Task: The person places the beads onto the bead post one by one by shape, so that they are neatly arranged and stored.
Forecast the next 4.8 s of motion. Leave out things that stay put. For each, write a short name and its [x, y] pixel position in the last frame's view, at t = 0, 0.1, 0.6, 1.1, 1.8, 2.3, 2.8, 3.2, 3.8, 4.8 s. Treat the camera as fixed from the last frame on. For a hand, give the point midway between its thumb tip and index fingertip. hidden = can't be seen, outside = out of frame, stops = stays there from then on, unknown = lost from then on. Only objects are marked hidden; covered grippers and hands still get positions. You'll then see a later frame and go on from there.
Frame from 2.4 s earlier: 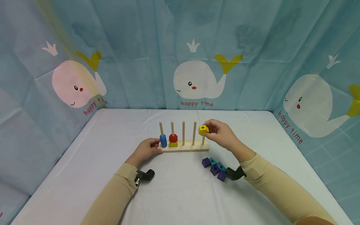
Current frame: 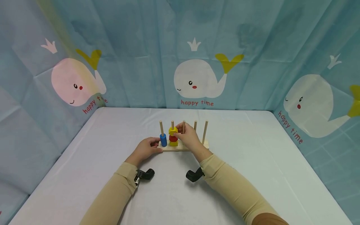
teal bead: hidden hidden hidden hidden [231, 175] [231, 175] [230, 172] [231, 165] [222, 132] [186, 117]
right hand: [171, 131] [171, 132] [171, 131] [180, 131] [214, 153] [226, 171] [227, 175] [230, 169] [218, 133] [183, 118]

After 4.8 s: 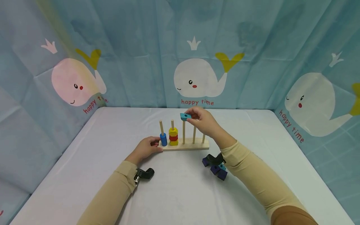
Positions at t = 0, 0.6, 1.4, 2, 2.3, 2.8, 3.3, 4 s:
teal bead: [186, 117] [184, 119] [184, 122] [183, 133] [183, 136] [184, 140] stops
right hand: [183, 117] [181, 120] [182, 124] [182, 135] [182, 138] [183, 142] [183, 141] [190, 137]

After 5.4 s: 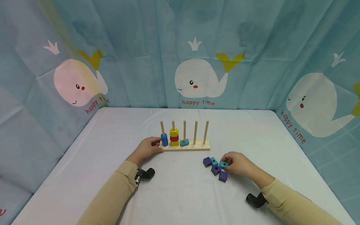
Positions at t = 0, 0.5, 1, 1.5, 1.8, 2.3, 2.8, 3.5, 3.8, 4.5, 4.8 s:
teal bead: [224, 165] [223, 142] [211, 119] [191, 116] [187, 117] [184, 120] [185, 124] [184, 135] [184, 140] stops
right hand: [220, 168] [219, 145] [207, 121] [187, 117] [183, 118] [181, 121] [183, 122] [183, 136] [183, 138] [184, 137] [186, 137]

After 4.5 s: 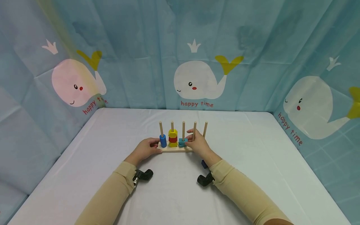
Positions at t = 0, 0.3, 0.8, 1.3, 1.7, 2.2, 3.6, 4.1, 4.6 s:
teal bead: [213, 163] [213, 163] [213, 163] [213, 163] [212, 161] [211, 161] [186, 118] [183, 122] [183, 128]
right hand: [183, 138] [185, 138] [202, 145] [210, 161] [207, 164] [211, 163] [185, 118] [182, 122] [184, 124]

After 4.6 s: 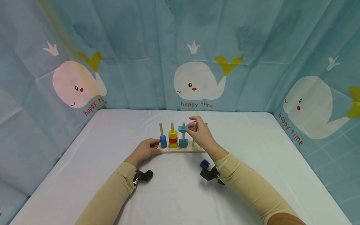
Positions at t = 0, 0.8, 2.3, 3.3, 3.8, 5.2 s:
teal bead: [183, 129] [183, 139] stops
purple cube bead: [220, 182] [220, 182] [220, 182] [223, 176] [222, 159] [196, 119]
right hand: [184, 125] [184, 137] [214, 169] [219, 180] [218, 162] [193, 120]

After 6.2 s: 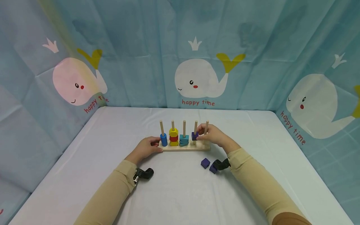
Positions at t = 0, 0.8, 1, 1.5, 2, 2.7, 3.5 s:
purple cube bead: [213, 169] [213, 169] [213, 169] [213, 169] [213, 169] [214, 169] [207, 127]
right hand: [193, 137] [193, 142] [195, 139] [207, 144] [209, 166] [212, 170] [205, 129]

